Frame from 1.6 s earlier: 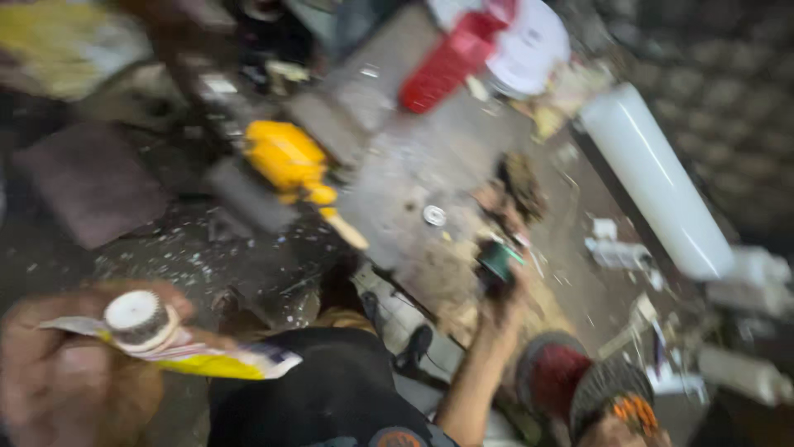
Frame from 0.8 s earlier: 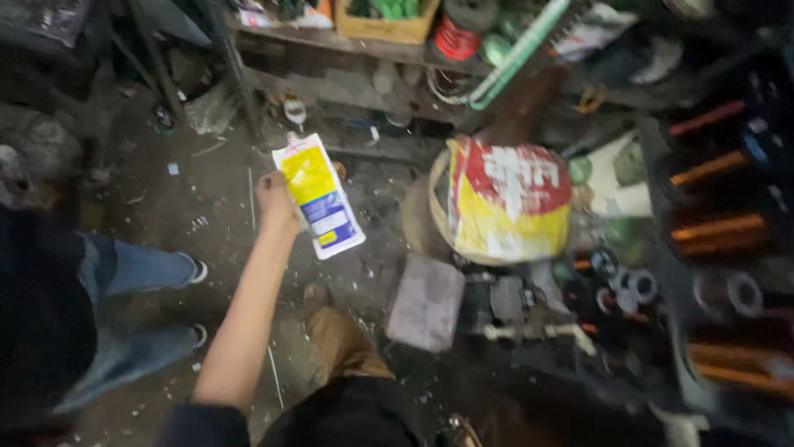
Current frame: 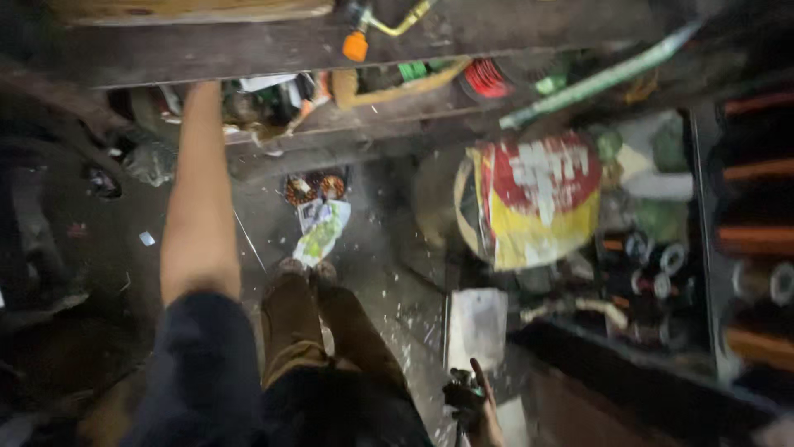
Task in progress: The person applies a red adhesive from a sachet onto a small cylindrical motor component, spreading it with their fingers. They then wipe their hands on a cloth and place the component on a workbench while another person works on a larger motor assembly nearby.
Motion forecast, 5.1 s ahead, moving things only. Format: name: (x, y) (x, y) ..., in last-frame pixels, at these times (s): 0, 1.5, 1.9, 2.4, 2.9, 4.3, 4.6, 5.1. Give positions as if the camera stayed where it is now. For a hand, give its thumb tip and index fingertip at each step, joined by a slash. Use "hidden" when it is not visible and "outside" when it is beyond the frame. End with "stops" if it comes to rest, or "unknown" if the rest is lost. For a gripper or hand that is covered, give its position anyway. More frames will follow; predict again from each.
green motor rotor with shaft: (463, 395) outside outside outside outside outside outside hidden
left hand: (229, 52)/(210, 45) outside outside outside outside outside outside outside
right hand: (479, 382)/(476, 361) outside outside outside outside outside outside outside

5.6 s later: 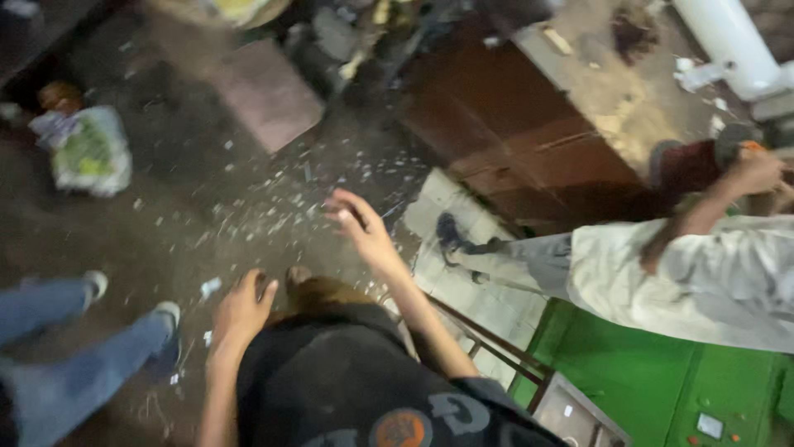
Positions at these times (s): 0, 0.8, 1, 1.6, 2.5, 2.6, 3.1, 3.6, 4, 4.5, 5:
dirty brown rag: (633, 34) (633, 34) (625, 23) (646, 4) (616, 62) (608, 63) (617, 13) (578, 72) hidden hidden hidden
short white string: hidden hidden hidden hidden hidden hidden hidden hidden hidden (547, 75) (526, 58)
left hand: (273, 289)/(259, 278) (462, 89)/(457, 79) (556, 89)/(553, 81) (600, 21)/(599, 17) outside outside (643, 52)/(651, 19) (587, 107)/(601, 96) (533, 134)/(542, 124) (534, 69)/(538, 83) (509, 3)/(506, 29)
right hand: (338, 221)/(335, 198) (612, 64)/(649, 59) (625, 22)/(637, 17) outside (633, 26)/(634, 24) (618, 32)/(620, 23) (621, 104)/(626, 112) (613, 117)/(616, 111) (613, 121)/(618, 112) (596, 75)/(588, 71) (550, 42)/(549, 55)

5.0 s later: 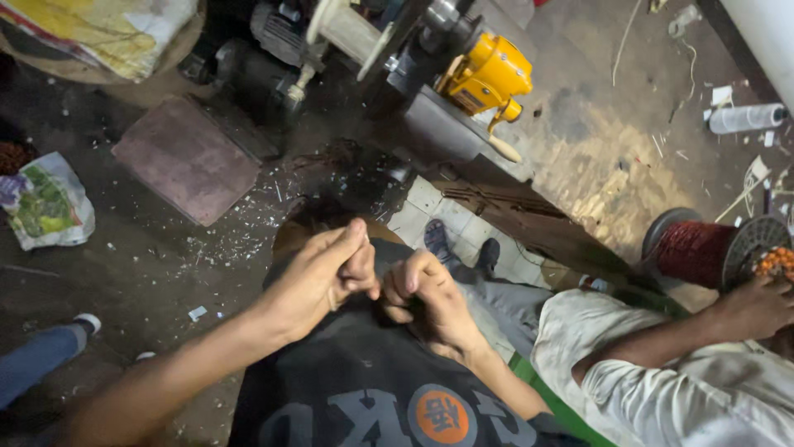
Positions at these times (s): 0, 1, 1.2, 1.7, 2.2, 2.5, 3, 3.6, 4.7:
short white string: (407, 246) (260, 291) (264, 280) (280, 255) (257, 304) (293, 328) (282, 270) hidden hidden
left hand: (353, 221)/(347, 261) (213, 229)/(255, 263) (208, 224)/(245, 261) (192, 238)/(236, 271) (199, 253)/(239, 285) (218, 277)/(258, 312) (279, 231)/(296, 239) (349, 230)/(353, 208) (298, 416)/(287, 408)
right hand: (416, 267)/(417, 280) (361, 255)/(353, 265) (374, 263)/(361, 293) (326, 267)/(304, 263) (336, 274)/(335, 290) (346, 252)/(360, 265) (376, 213)/(390, 236) (392, 185)/(380, 195) (312, 355)/(319, 353)

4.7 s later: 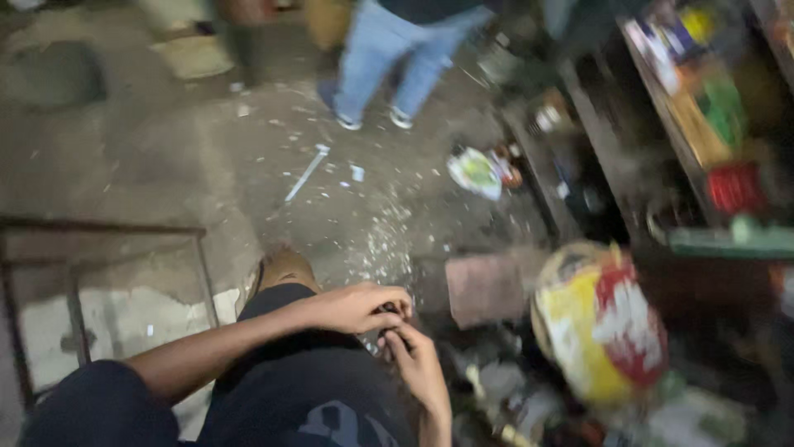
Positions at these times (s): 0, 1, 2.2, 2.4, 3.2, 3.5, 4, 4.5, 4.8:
green and white plastic wrapper: (476, 173) (476, 173) (476, 173) (476, 173) (476, 173) (476, 173) (476, 173) (476, 190) (499, 160)
left hand: (394, 321)/(400, 313) (66, 38)/(64, 43) outside (143, 37)/(155, 31) (362, 106)/(364, 100) (459, 127)/(462, 123) (513, 144)/(506, 143) (530, 160)/(526, 161) (588, 115)/(589, 110)
right hand: (391, 334)/(384, 337) outside (139, 39)/(148, 51) (162, 95)/(164, 107) (384, 217)/(387, 220) (436, 216)/(443, 217) (517, 166)/(520, 176) (512, 173)/(505, 188) (548, 143)/(531, 143)

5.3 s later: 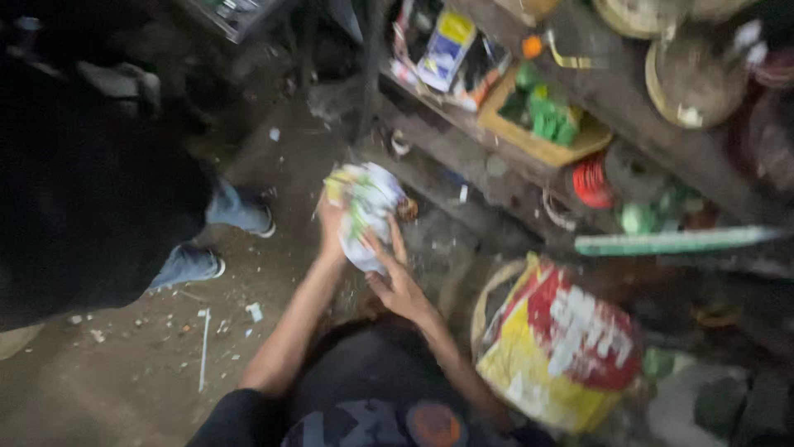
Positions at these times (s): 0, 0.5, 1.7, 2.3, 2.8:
green and white plastic wrapper: (366, 211) (335, 242) (174, 407) outside outside
left hand: (356, 192)/(360, 187) (321, 296)/(300, 280) outside outside outside
right hand: (369, 265)/(373, 229) (318, 256)/(317, 263) outside outside outside

